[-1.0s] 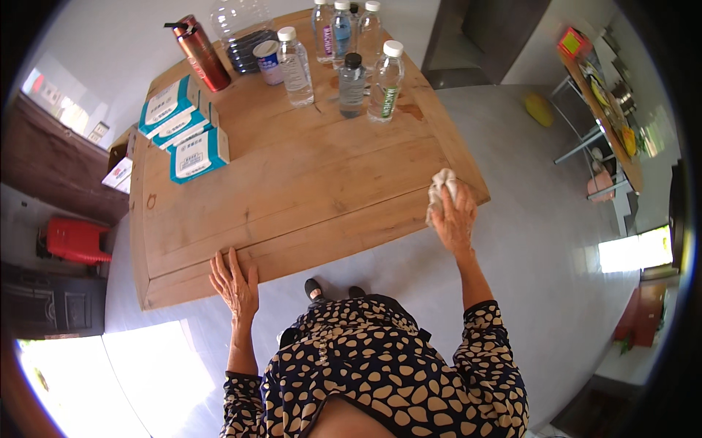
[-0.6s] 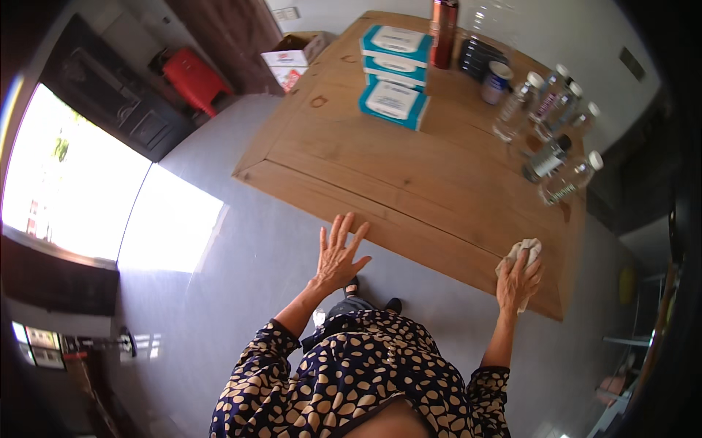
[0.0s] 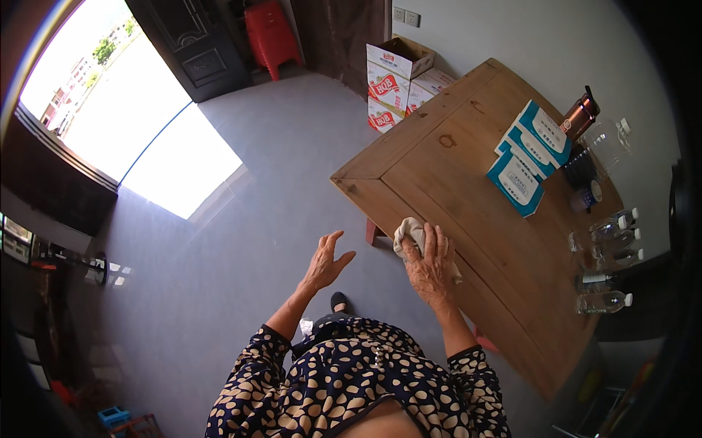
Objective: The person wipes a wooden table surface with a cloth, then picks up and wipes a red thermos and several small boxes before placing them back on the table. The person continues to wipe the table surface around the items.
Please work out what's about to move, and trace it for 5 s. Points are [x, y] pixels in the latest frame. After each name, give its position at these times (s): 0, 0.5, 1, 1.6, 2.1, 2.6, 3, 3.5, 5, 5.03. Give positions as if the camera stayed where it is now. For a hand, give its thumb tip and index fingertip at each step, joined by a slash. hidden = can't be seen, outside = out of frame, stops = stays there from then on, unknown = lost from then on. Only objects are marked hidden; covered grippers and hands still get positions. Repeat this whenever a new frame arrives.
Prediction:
white wiping cloth: [412, 234] [353, 171] [420, 121] [421, 133] [371, 191] [431, 135] [459, 113] [475, 98] [444, 124] [440, 128]
left hand: [353, 256]/[343, 232] [316, 255]/[315, 242] [294, 234]/[291, 225] [278, 185]/[284, 177] [271, 161]/[279, 154] [302, 125]/[308, 119] [336, 103]/[342, 100] [361, 80]/[369, 77] [361, 82]/[370, 83] [360, 82]/[370, 83]
right hand: [409, 260]/[406, 238] [345, 181]/[350, 168] [409, 128]/[416, 121] [410, 145]/[417, 136] [362, 199]/[363, 194] [423, 139]/[428, 141] [453, 116]/[456, 118] [469, 99]/[473, 101] [435, 129]/[440, 123] [430, 133]/[434, 127]

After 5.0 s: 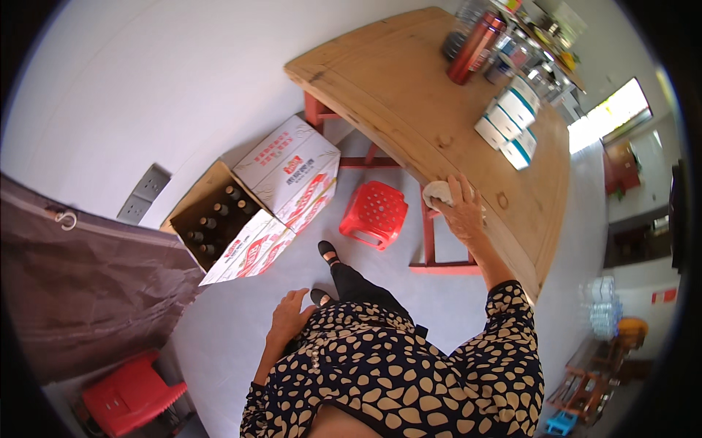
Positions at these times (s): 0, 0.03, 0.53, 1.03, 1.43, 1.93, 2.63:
white wiping cloth: [438, 194] [444, 201] [530, 240] [404, 120] [329, 134] [307, 123] [277, 204]
left hand: [314, 308]/[306, 291] [314, 308]/[307, 291] [311, 309]/[305, 292] [305, 299]/[297, 287] [295, 286]/[284, 275] [268, 255]/[253, 247] [263, 253]/[252, 250]
right hand: [446, 207]/[436, 199] [454, 216]/[444, 208] [511, 241]/[525, 235] [392, 145]/[400, 123] [327, 154]/[323, 139] [300, 142]/[297, 132] [294, 208]/[284, 202]

